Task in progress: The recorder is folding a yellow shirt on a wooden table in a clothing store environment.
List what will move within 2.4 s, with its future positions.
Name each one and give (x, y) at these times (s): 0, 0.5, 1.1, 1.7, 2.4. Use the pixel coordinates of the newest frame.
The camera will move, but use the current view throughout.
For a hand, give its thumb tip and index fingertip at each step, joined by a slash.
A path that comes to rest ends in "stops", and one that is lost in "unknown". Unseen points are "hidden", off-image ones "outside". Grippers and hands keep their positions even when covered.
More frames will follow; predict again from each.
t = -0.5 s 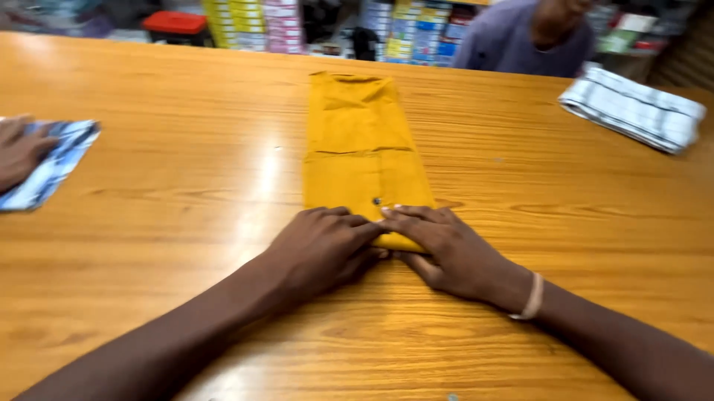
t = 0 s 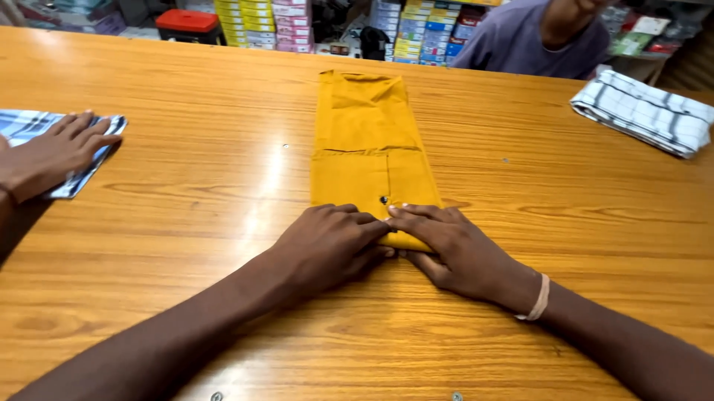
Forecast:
yellow shirt: (370, 157) (369, 158) (371, 160) (367, 160) (363, 184)
left hand: (388, 256)/(382, 235) (386, 258)/(383, 234) (387, 261)/(387, 231) (406, 250)/(379, 232) (392, 266)/(369, 203)
right hand: (408, 257)/(389, 219) (406, 257)/(390, 221) (422, 258)/(388, 221) (418, 257)/(391, 223) (399, 254)/(391, 227)

